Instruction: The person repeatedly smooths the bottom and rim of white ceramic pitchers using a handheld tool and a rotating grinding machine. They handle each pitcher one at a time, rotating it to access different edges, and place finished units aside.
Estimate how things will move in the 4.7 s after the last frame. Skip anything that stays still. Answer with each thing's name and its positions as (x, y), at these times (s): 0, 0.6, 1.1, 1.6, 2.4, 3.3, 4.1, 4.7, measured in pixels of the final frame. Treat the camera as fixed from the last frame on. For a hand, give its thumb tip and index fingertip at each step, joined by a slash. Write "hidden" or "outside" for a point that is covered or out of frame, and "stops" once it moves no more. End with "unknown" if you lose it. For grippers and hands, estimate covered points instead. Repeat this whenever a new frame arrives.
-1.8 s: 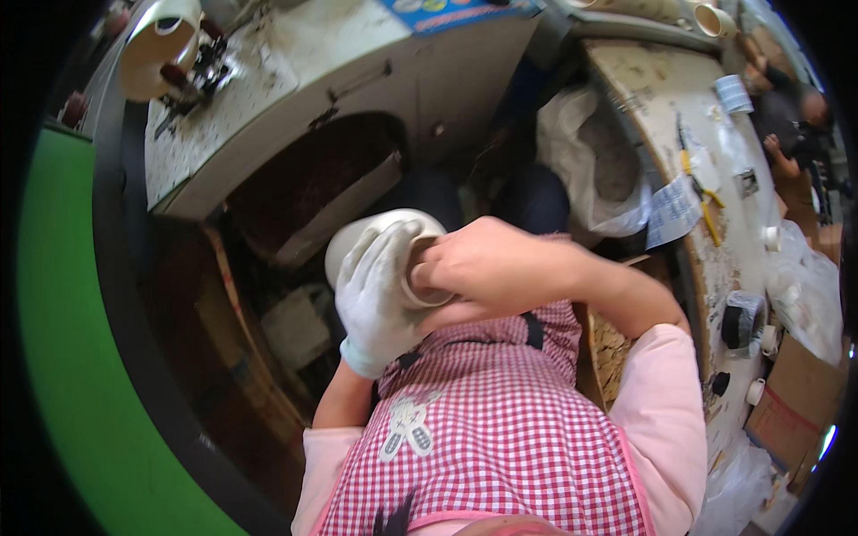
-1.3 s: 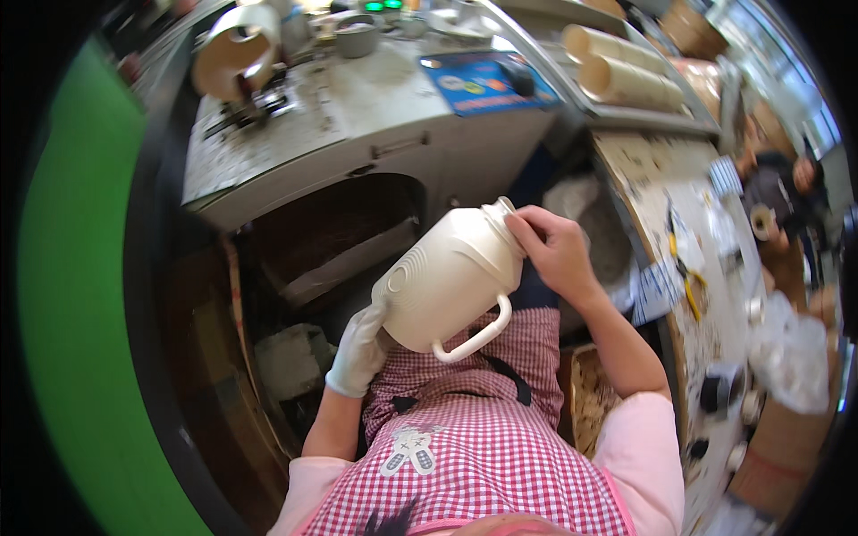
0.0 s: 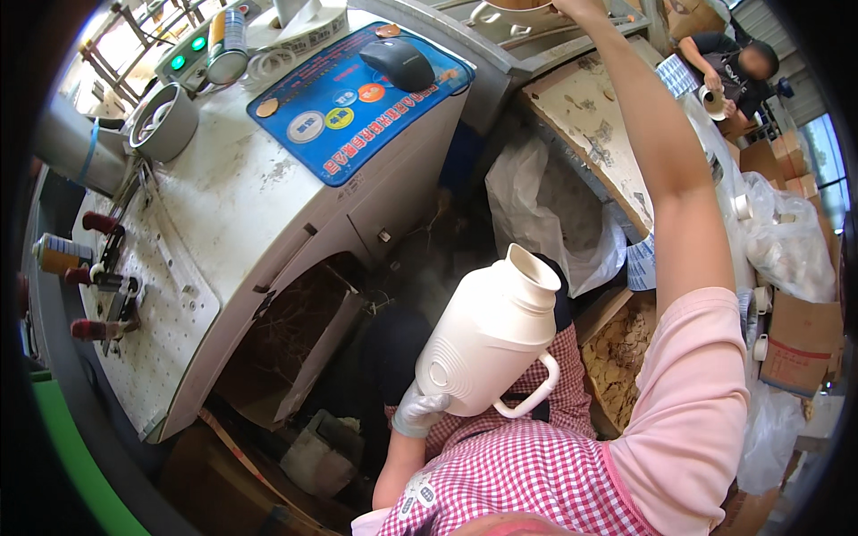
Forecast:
white pitcher with handle: (485, 335) (493, 336) (492, 341) (482, 359) (477, 377) (466, 364) (457, 370) (456, 359)
round tan disc: hidden hidden hidden hidden (548, 373) (493, 397) (468, 398) (467, 382)
left hand: (446, 401)/(451, 349) (456, 397)/(458, 353) (449, 404)/(448, 355) (452, 419)/(449, 387) (463, 414)/(464, 382) (468, 403)/(465, 379) (456, 406)/(445, 382) (475, 384)/(454, 369)
right hand: outside (517, 1)/(524, 0) (489, 7)/(510, 3) (613, 342)/(613, 341) (562, 375)/(544, 360) (501, 394)/(503, 392) (475, 393)/(499, 369) (586, 263)/(589, 260)

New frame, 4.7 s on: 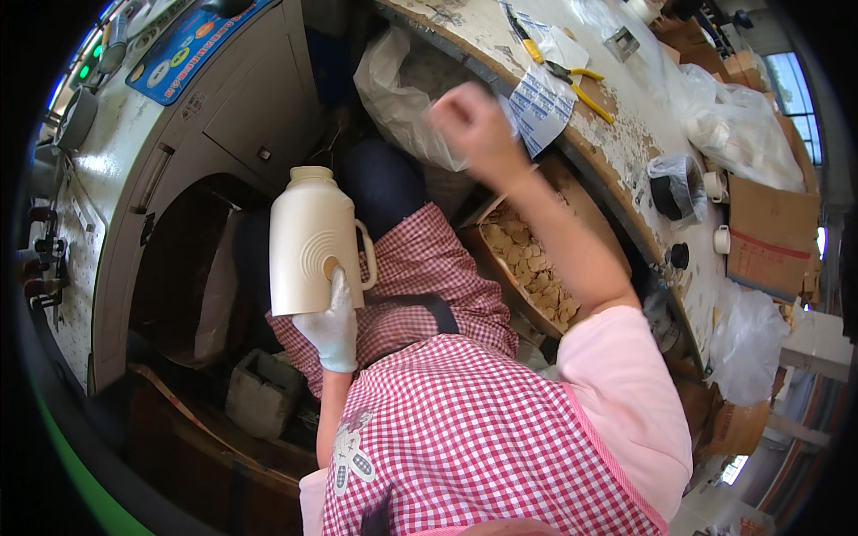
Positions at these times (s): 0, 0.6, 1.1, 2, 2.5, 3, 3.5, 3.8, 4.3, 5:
white pitcher with handle: (314, 244) (263, 244) (255, 263) (287, 248) (294, 241) (210, 228) hidden hidden hidden hidden
yellow-handled knife: (523, 36) (468, 89) (303, 268) (403, 231) (391, 157) (468, 63) (505, 27) stops
round tan disc: (331, 268) (277, 260) (285, 259) (294, 262) (278, 293) (268, 242) hidden hidden hidden hidden
left hand: (339, 268)/(316, 255) (269, 290)/(272, 264) (280, 289)/(279, 262) (281, 290)/(286, 266) (265, 294)/(260, 264) (203, 313)/(174, 289) unknown
right hand: (431, 114)/(441, 115) (446, 61)/(421, 60) (340, 264)/(297, 256) (358, 179)/(353, 138) (339, 187)/(347, 120) (467, 14)/(474, 8) (429, 32)/(419, 13) (403, 67)/(390, 52) (394, 133)/(380, 115) (362, 223)/(343, 205)

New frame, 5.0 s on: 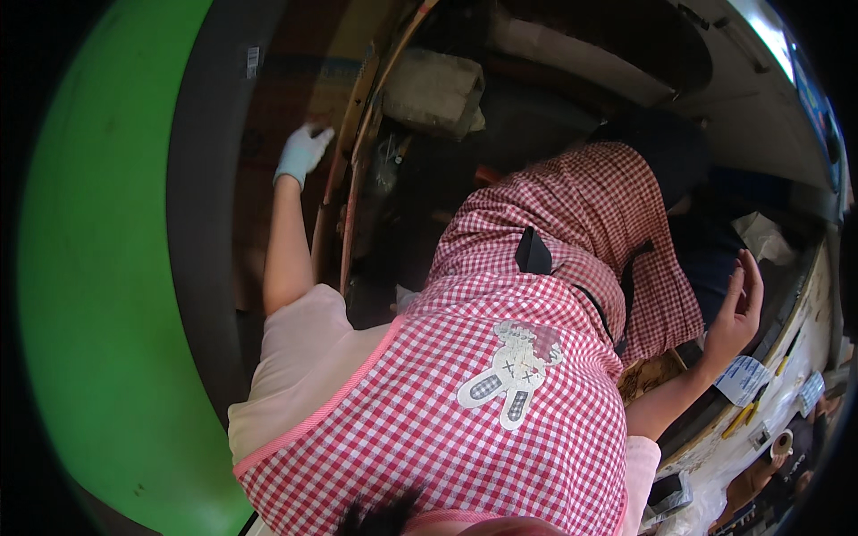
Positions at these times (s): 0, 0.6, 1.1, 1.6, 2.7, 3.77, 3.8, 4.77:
white pitcher with handle: hidden hidden (162, 66) (169, 59) (600, 68) (741, 271) (743, 274) (719, 199)
yellow-handled knife: (795, 334) (795, 334) (795, 334) (795, 334) (795, 334) (795, 334) (795, 334) (720, 225)
thin white plastic strip: hidden hidden hidden hidden (695, 30) (740, 186) (740, 198) (678, 211)
left hand: (326, 128)/(316, 123) (312, 247)/(321, 255) (255, 168)/(240, 173) (212, 42)/(197, 47) (477, 59)/(512, 57) (719, 217)/(736, 190) (719, 223)/(736, 201) (676, 235)/(704, 204)
right hand: (739, 273)/(746, 253) (706, 239)/(705, 222) (708, 228)/(709, 212) (699, 281)/(698, 270) (714, 213)/(698, 187) (705, 316)/(705, 300) (712, 316)/(708, 303) (709, 246)/(724, 238)

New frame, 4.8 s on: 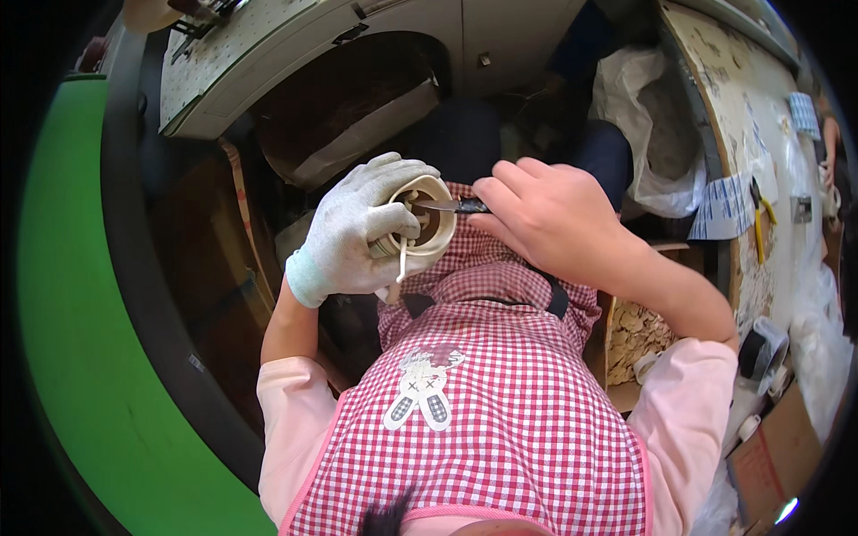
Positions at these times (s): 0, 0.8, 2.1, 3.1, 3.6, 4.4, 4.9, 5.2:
white pitcher with handle: (150, 11) (150, 11) (150, 11) (150, 11) (150, 11) (150, 11) (150, 11) outside
white pitcher with handle: (409, 221) (393, 231) (309, 108) (347, 195) (419, 225) (406, 198) (467, 162) (506, 198)
yellow-handled knife: (466, 206) (511, 283) (759, 162) stops
thin white plastic strip: (404, 255) (459, 300) hidden hidden hidden hidden hidden hidden
translucent white ring: hidden hidden hidden (675, 128) (441, 220) hidden hidden hidden
left hand: (435, 258)/(418, 225) (462, 280)/(446, 270) (278, 112)/(275, 109) (398, 213)/(297, 136) (463, 245)/(398, 164) (472, 240)/(434, 160) (405, 184)/(442, 151) (458, 231)/(490, 192)
right hand: (484, 223)/(498, 197) (469, 265)/(496, 296) (646, 118)/(646, 107) (672, 147)/(670, 137) (485, 255)/(438, 227) (456, 265)/(460, 237) (582, 35)/(585, 30) outside

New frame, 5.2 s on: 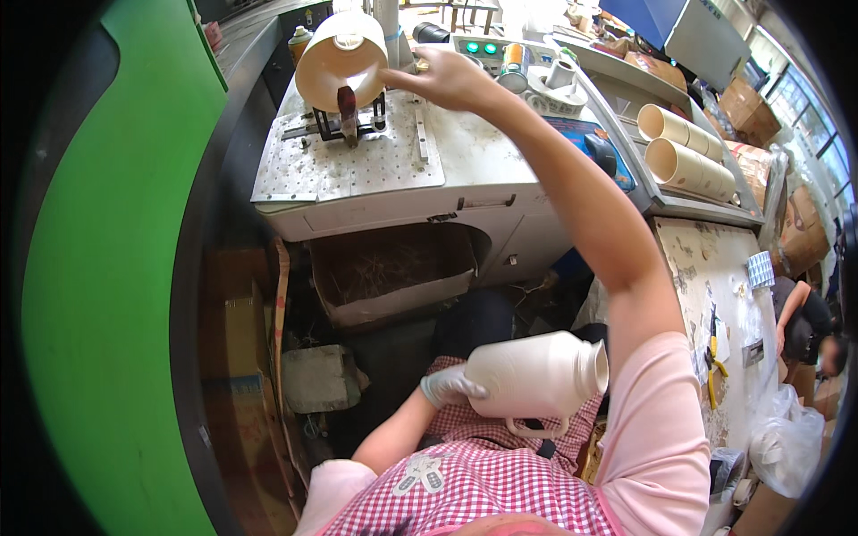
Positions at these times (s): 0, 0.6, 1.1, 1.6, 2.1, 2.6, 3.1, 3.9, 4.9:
white pitcher with handle: (342, 62) (673, 118) (684, 155) (660, 167) hidden hidden hidden hidden hidden
round tan disc: hidden hidden hidden hidden hidden hidden hidden (569, 400) (524, 391)
left hand: (486, 397)/(510, 371) (466, 404)/(495, 381) (480, 403)/(500, 383) (487, 403)/(504, 386) (483, 398)/(496, 386) (476, 377)/(486, 360) (493, 371)/(505, 364) (515, 387)/(517, 372) (520, 390)/(515, 369)
right hand: (377, 84)/(416, 65) (690, 128)/(682, 138) (699, 166)/(697, 177) (674, 159)/(678, 162) (667, 159)/(680, 163) (651, 410)/(641, 420) (607, 441)/(609, 440) (579, 401)/(573, 391) (527, 384)/(548, 395)

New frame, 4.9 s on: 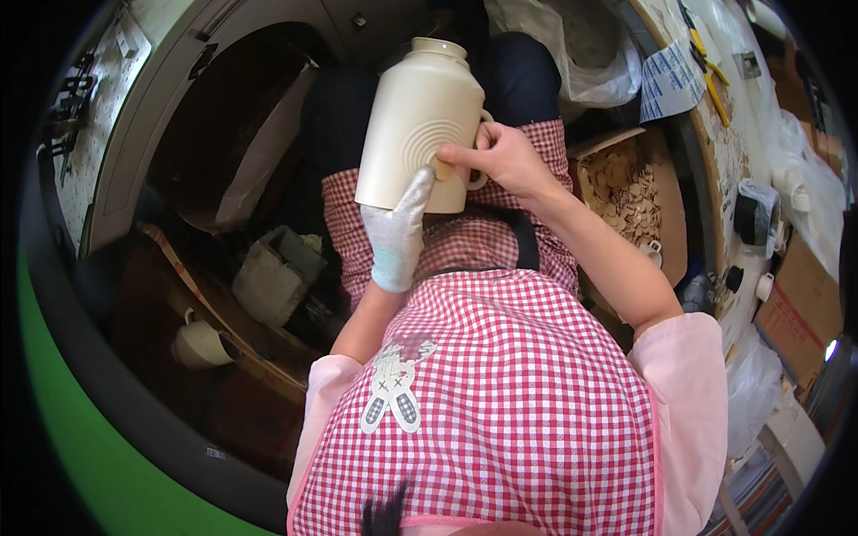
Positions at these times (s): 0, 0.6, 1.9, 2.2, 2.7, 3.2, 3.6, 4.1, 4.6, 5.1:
white pitcher with handle: (421, 130) (419, 126) (408, 124) (405, 120) (401, 123) (427, 122) (429, 129) (417, 132) hidden hidden
yellow-handled knife: (692, 31) (692, 31) (665, 9) (455, 131) (488, 120) (522, 111) (548, 105) (572, 81) (638, 17) outside
round tan disc: (441, 165) (433, 161) (410, 140) (414, 127) (416, 124) (443, 144) (396, 185) (406, 208) hidden hidden
left hand: (430, 169)/(411, 144) (409, 168)/(409, 144) (392, 166)/(392, 139) (396, 152)/(397, 127) (403, 152)/(406, 133) (428, 167)/(427, 149) (391, 183)/(384, 160) (340, 172)/(354, 149) unknown
right hand: (439, 154)/(482, 152) (439, 154)/(480, 142) outside (473, 156)/(430, 122) (486, 166)/(434, 126) (535, 98)/(506, 83) (538, 68)/(510, 46) outside/(505, 28) outside (469, 79)/(458, 70)

